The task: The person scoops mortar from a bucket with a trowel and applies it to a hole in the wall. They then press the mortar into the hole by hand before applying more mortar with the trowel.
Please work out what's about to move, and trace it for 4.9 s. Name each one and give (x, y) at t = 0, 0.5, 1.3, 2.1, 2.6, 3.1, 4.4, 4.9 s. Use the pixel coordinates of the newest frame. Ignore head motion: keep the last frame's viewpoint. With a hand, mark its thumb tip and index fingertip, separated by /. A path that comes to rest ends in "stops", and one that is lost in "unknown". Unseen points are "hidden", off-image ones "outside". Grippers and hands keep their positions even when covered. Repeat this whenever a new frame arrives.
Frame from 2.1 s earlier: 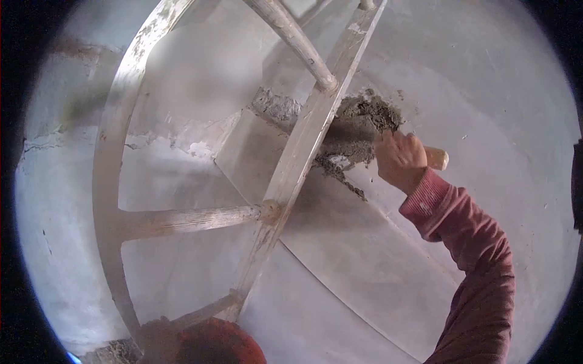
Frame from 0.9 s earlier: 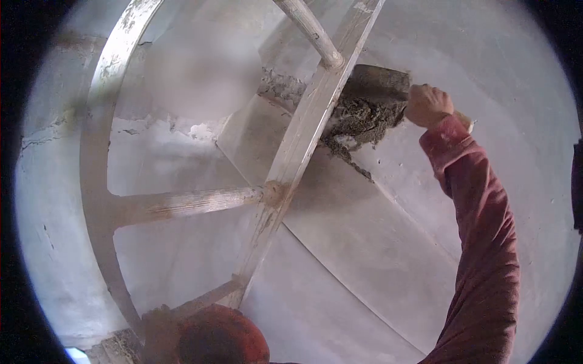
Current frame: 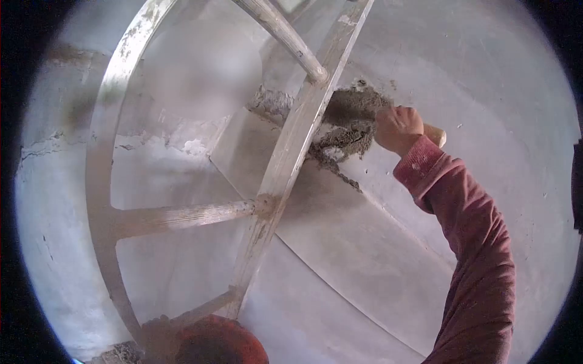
metal trowel with wooden handle: (366, 111) (413, 88) (416, 72) (395, 92) (406, 111) (433, 112) (431, 93) (240, 342)
right hand: (387, 126)/(388, 124) (433, 103)/(436, 99) (423, 84)/(427, 84) (417, 97)/(422, 92) (424, 117)/(429, 112) (448, 113)/(454, 108) (456, 117)/(458, 110) (255, 344)/(261, 339)

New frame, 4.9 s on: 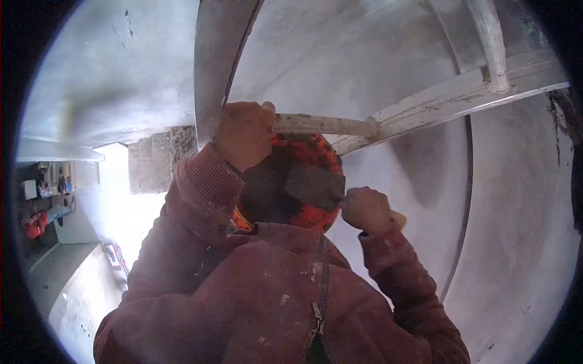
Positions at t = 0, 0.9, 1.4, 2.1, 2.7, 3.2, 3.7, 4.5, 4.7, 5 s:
metal trowel with wooden handle: (330, 193) (297, 193) (439, 212) hidden hidden hidden hidden hidden hidden hidden
left hand: (261, 133)/(263, 116) (267, 131)/(262, 121) (260, 137)/(249, 123) (264, 143)/(251, 127) (264, 141)/(252, 123) (270, 139)/(250, 126) (271, 150)/(248, 123) (270, 146)/(249, 128) (268, 144)/(249, 126) (267, 141)/(251, 118)
right hand: (344, 208)/(353, 206) (323, 211)/(324, 209) (469, 243)/(468, 225) unknown

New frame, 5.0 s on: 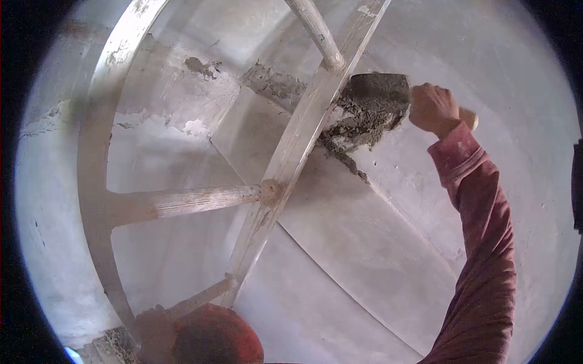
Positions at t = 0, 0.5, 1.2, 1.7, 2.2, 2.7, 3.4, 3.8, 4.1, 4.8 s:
metal trowel with wooden handle: (394, 96) (391, 123) (398, 109) (383, 89) (374, 105) (396, 93) (415, 68) (420, 81) (437, 104) (428, 98)
right hand: (419, 105)/(419, 99) (418, 118)/(419, 113) (416, 120)/(417, 116) (402, 103)/(405, 100) (397, 108)/(399, 102) (423, 98)/(424, 93) (433, 81)/(435, 77) (444, 88)/(445, 84) (462, 106)/(462, 101) (446, 99)/(448, 90)

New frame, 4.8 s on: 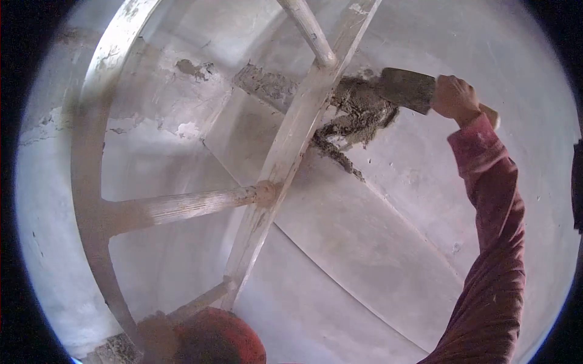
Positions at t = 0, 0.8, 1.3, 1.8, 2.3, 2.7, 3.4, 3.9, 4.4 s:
metal trowel with wooden handle: (422, 95) (410, 63) (402, 68) (401, 114) (437, 150) (439, 118) (425, 130) (409, 126) (432, 113)
right hand: (440, 96)/(442, 87) (425, 66)/(429, 61) (428, 76)/(431, 72) (423, 117)/(425, 113) (460, 148)/(462, 143) (460, 124)/(462, 116) (450, 144)/(450, 135) (430, 143)/(433, 136) (455, 119)/(457, 113)

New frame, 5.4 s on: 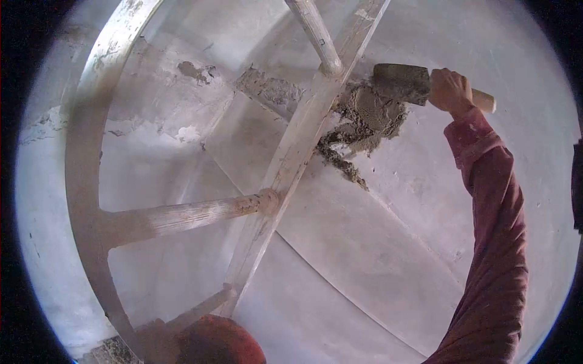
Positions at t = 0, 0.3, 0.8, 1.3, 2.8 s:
metal trowel with wooden handle: (416, 87) (418, 82) (390, 94) (426, 98) (238, 339)
right hand: (433, 88)/(436, 78) (437, 92)/(440, 86) (410, 95)/(413, 89) (449, 110)/(449, 102) (235, 221)/(238, 202)

